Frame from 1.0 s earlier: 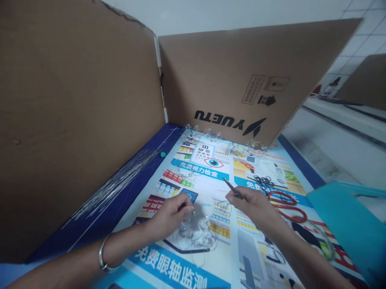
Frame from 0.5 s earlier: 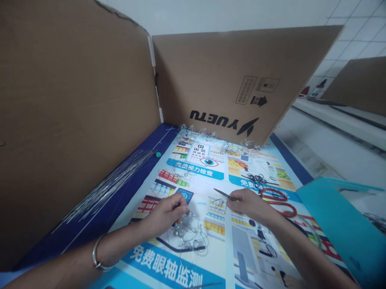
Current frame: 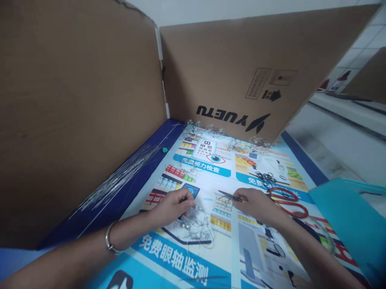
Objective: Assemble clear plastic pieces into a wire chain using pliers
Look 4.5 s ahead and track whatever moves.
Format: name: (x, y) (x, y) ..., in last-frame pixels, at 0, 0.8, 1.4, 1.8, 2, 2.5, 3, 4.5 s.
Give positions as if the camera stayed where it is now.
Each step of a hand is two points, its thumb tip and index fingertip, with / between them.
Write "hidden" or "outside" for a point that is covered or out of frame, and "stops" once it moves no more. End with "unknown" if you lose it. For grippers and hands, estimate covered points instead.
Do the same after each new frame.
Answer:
needle-nose pliers: (233, 197) (220, 208) (228, 203) (230, 202) (230, 202) (227, 205) (239, 197) (245, 193)
clear plastic piece with wire: (194, 209) (190, 205) (186, 202) (184, 207) (184, 207) (185, 212) (185, 208) (187, 207)
left hand: (195, 202)/(191, 206) (186, 198)/(192, 202) (184, 201)/(184, 209) (184, 203)/(182, 212) (184, 205)/(181, 215) (183, 208)/(182, 215) (183, 205)/(181, 211) (183, 202)/(182, 209)
right hand: (236, 201)/(236, 203) (215, 209)/(215, 208) (219, 203)/(219, 208) (221, 202)/(221, 206) (220, 203)/(220, 206) (218, 205)/(218, 209) (230, 201)/(225, 201) (241, 197)/(234, 200)

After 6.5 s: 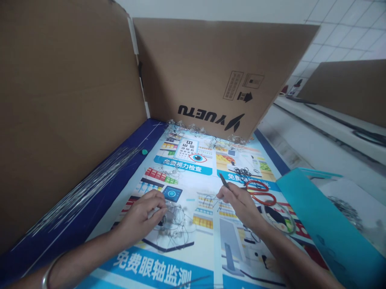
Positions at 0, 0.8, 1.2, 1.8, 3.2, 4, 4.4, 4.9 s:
needle-nose pliers: (226, 185) (224, 186) (228, 187) (227, 190) (202, 210) (191, 212) (192, 210) (188, 215)
clear plastic piece with wire: (168, 211) (168, 211) (168, 212) (169, 211) (167, 211) (167, 214) (169, 215) (173, 219)
left hand: (164, 207)/(164, 215) (164, 207)/(164, 215) (164, 207)/(163, 215) (165, 207)/(163, 216) (167, 206)/(164, 214) (168, 208)/(164, 218) (167, 211)/(166, 220) (169, 222)/(174, 216)
right hand: (223, 188)/(220, 197) (222, 191)/(216, 198) (224, 191)/(220, 198) (223, 194)/(220, 198) (197, 215)/(196, 208) (182, 215)/(185, 219) (182, 213)/(186, 218) (181, 218)/(182, 222)

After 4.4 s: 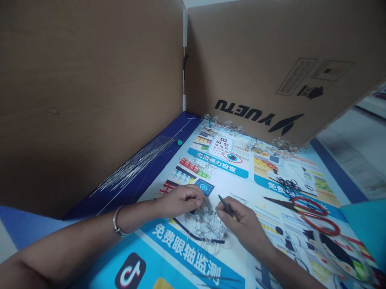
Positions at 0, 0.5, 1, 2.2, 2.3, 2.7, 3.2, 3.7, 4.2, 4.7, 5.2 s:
needle-nose pliers: (229, 210) (224, 213) (231, 207) (232, 223) (230, 223) (228, 220) (225, 219) (225, 221) stops
clear plastic piece with wire: (205, 207) (208, 212) (212, 217) (209, 217) (209, 216) (205, 212) (206, 212) (208, 216) (205, 211) (206, 213) (208, 215)
left hand: (204, 202)/(202, 211) (204, 213)/(209, 209) (209, 213)/(208, 216) (206, 213)/(207, 217) (204, 212)/(207, 215) (201, 206)/(202, 211) (201, 209)/(203, 213) (200, 217)/(203, 222) (200, 207)/(200, 213) (200, 212)/(202, 216) (204, 216)/(205, 223)
right hand: (218, 209)/(221, 215) (216, 214)/(217, 218) (222, 210)/(222, 211) (232, 228)/(234, 225) (231, 227)/(233, 224) (231, 225)/(234, 223) (229, 224)/(232, 224) (228, 227)/(231, 224) (229, 223)/(230, 223) (228, 224)/(231, 226) (228, 228)/(231, 228)

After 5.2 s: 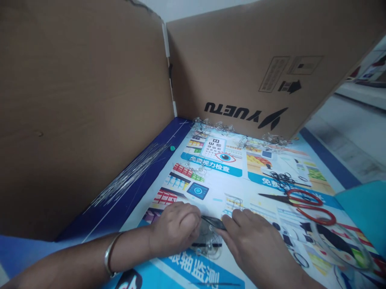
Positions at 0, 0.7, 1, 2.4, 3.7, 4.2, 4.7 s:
needle-nose pliers: (218, 224) (219, 223) (218, 219) (218, 219) (225, 216) (224, 218) (218, 225)
left hand: (196, 220)/(197, 227) (196, 220)/(199, 226) (194, 211)/(197, 214) (199, 214)/(202, 215) (198, 215)/(198, 218) (196, 222)/(201, 223) (194, 209)/(194, 214)
right hand: (222, 229)/(225, 229) (223, 229)/(226, 231) (223, 223)/(226, 225) (214, 224)/(220, 234) (219, 217)/(228, 228) (217, 219)/(221, 227) (232, 228)/(224, 225)

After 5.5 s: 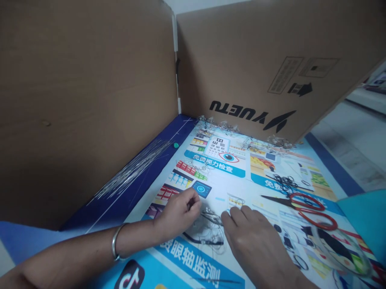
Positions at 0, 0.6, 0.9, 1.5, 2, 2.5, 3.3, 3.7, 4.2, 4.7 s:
needle-nose pliers: (218, 219) (213, 215) (212, 216) (215, 217) (215, 220) (214, 222) (214, 224) (215, 224) (214, 224) (227, 223)
left hand: (197, 204)/(196, 208) (197, 200)/(193, 205) (197, 201)/(195, 207) (194, 206)/(190, 210) (199, 204)/(192, 211) (199, 205)/(192, 211) (197, 207)/(194, 213) (197, 212)/(193, 217) (194, 214)/(190, 219) (194, 211)/(189, 215)
right hand: (234, 227)/(227, 226) (226, 221)/(222, 224) (227, 221)/(222, 225) (228, 221)/(225, 224) (232, 230)/(224, 228) (233, 228)/(224, 227) (235, 235)/(225, 230) (235, 234)/(224, 230) (231, 230)/(222, 226) (241, 227)/(234, 226)

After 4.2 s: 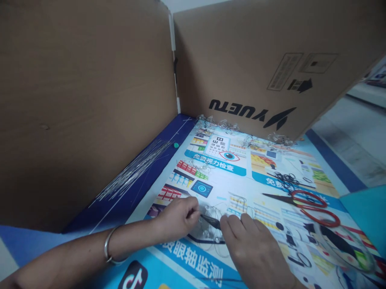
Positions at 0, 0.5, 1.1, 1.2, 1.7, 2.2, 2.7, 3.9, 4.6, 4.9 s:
needle-nose pliers: (216, 223) (229, 222) (221, 223) (220, 223) (219, 224) (221, 225) (226, 222) (222, 222) (226, 223) (226, 227)
clear plastic piece with wire: (201, 212) (203, 211) (202, 216) (203, 216) (202, 215) (202, 214) (204, 214) (202, 214) (207, 217) (207, 221)
left hand: (195, 214)/(191, 219) (196, 211)/(191, 215) (197, 213)/(194, 220) (197, 213)/(194, 220) (199, 210)/(192, 218) (200, 208)/(189, 215) (203, 207)/(192, 218) (199, 210)/(190, 218) (206, 213)/(206, 221) (202, 212)/(204, 224)
right hand: (233, 229)/(224, 225) (243, 226)/(236, 225) (239, 232)/(228, 225) (239, 233)/(228, 225) (238, 231)/(227, 225) (234, 228)/(227, 224) (242, 226)/(232, 216) (237, 226)/(227, 218) (237, 225)/(234, 228) (236, 228)/(229, 227)

